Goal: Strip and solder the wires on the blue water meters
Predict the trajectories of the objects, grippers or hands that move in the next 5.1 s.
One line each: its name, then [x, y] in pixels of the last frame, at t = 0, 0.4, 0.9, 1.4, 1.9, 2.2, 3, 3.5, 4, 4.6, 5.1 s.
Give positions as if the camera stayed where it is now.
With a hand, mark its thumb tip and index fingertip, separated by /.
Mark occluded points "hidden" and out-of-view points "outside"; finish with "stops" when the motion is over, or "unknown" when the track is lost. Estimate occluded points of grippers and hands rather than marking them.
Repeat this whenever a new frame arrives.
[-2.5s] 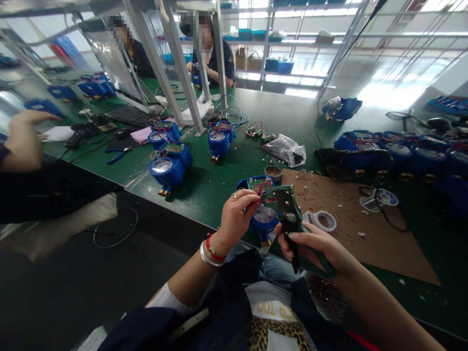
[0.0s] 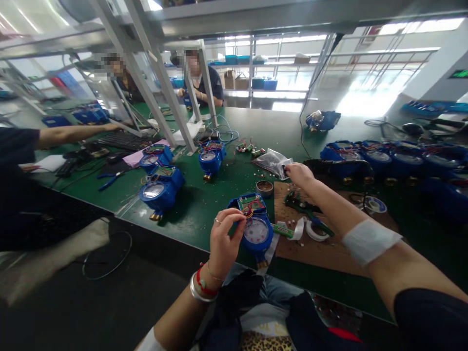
small black heat-shrink sleeve: hidden [284, 170] [292, 164] [258, 258] [229, 246] [222, 240] [227, 222] [227, 223] [228, 223] [231, 221] hidden
left hand: [244, 223]/[246, 221] [244, 225]/[246, 223] [243, 232]/[244, 223] [259, 267]/[258, 262] [225, 242]/[227, 242] [220, 236]/[221, 234] [221, 219]/[223, 219] [221, 219]/[222, 218] [221, 219]/[222, 218] [228, 222]/[226, 217] [236, 227]/[228, 208]
right hand: [286, 175]/[287, 173] [284, 178]/[286, 175] [294, 165]/[291, 166] [256, 267]/[260, 255] [252, 234]/[248, 230] [240, 229]/[237, 227] [235, 227]/[230, 226] [236, 226]/[229, 226] [236, 226]/[229, 226] [238, 227]/[231, 219] [243, 227]/[235, 217]

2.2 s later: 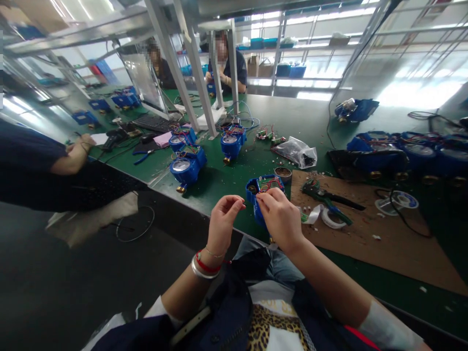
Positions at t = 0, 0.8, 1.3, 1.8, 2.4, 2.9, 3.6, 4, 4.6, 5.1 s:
small black heat-shrink sleeve: [244, 206] [248, 193] [247, 194] [248, 194] [251, 192] hidden hidden hidden hidden hidden
left hand: [242, 202]/[242, 202] [243, 189]/[244, 191] [242, 190]/[243, 190] [242, 189]/[243, 190] [249, 192]/[247, 188] [256, 197]/[250, 179] [257, 194]/[257, 193] [254, 194]/[254, 196] [258, 196]/[261, 197] [267, 195]/[265, 192]
right hand: [259, 200]/[256, 199] [255, 197]/[250, 197] [255, 197]/[249, 197] [256, 197]/[250, 196] [258, 198]/[252, 191] [262, 199]/[256, 189] [261, 198]/[255, 195] [258, 198]/[255, 199] [263, 194]/[260, 196] [269, 190]/[268, 194]

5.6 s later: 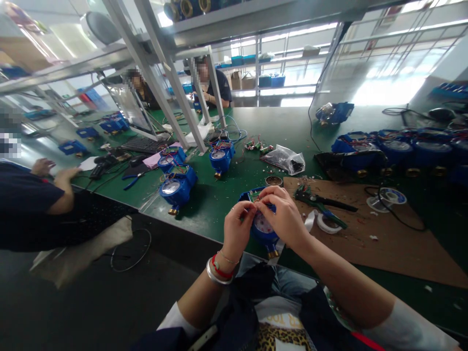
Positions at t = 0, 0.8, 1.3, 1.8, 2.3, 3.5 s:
round tin of soldering flux: [273, 181] [273, 182] [285, 178] [270, 208] [284, 186] [279, 185]
left hand: [256, 209]/[256, 210] [255, 213]/[257, 216] [257, 212]/[260, 216] [258, 211]/[259, 213] [258, 213]/[259, 215] [259, 217]/[260, 219]
right hand: [258, 202]/[260, 207] [271, 189]/[279, 171] [279, 189]/[289, 159] [278, 216]/[263, 197] [283, 196]/[286, 171] [268, 211]/[266, 210]

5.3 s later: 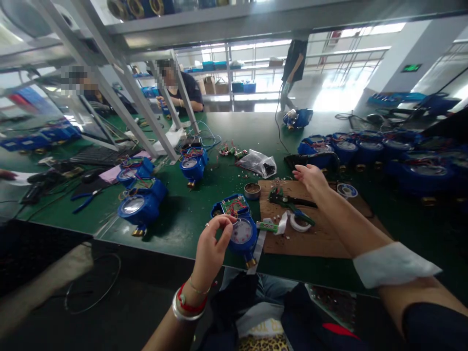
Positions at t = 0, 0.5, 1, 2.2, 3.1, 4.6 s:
black soldering iron: [319, 158] [325, 163] [332, 169] [308, 178] [321, 190] [318, 206]
left hand: [230, 226]/[233, 227] [231, 225]/[233, 229] [232, 226]/[234, 230] [232, 227]/[234, 231] [233, 227]/[235, 232] [242, 219]/[242, 225]

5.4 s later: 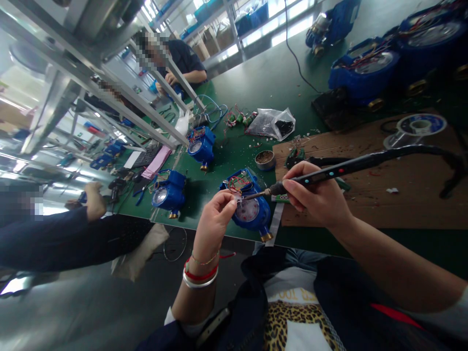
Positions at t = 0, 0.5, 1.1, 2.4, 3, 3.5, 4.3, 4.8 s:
blue water meter with exposed wires: [248, 203] [248, 203] [248, 203] [248, 203] [248, 203] [248, 203] [238, 206] [235, 208]
black soldering iron: [323, 175] [327, 175] [346, 167] [343, 92] stops
left hand: [235, 201]/[237, 206] [235, 201]/[237, 208] [234, 203]/[236, 209] [220, 212]/[222, 207] [229, 214]/[231, 213] [233, 216]/[227, 204] [218, 212]/[221, 211] [218, 213]/[221, 210]
right hand: [282, 182]/[287, 183] [293, 175]/[298, 178] [314, 161]/[316, 161] [320, 108]/[321, 103] [254, 217]/[246, 217] [257, 214]/[255, 213] [238, 209]/[245, 195] [240, 209]/[240, 200]

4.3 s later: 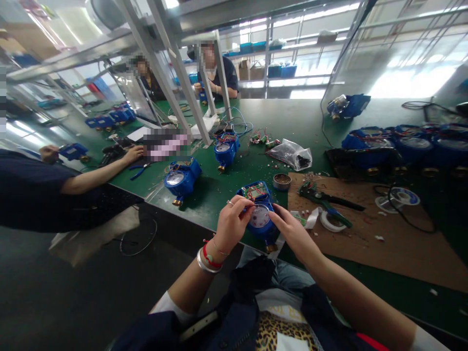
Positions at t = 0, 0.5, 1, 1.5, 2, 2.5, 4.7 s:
blue water meter with exposed wires: [259, 211] [259, 211] [257, 209] [248, 157] [246, 154] stops
left hand: [253, 208]/[255, 208] [252, 209]/[254, 208] [227, 208]/[227, 199] [177, 213]/[179, 206] [169, 206]/[167, 199] [185, 188]/[164, 175] unknown
right hand: [268, 212]/[269, 203] [269, 212]/[266, 205] [270, 212]/[267, 213] [252, 155]/[251, 156] [250, 151]/[248, 152] [242, 173]/[240, 172] outside

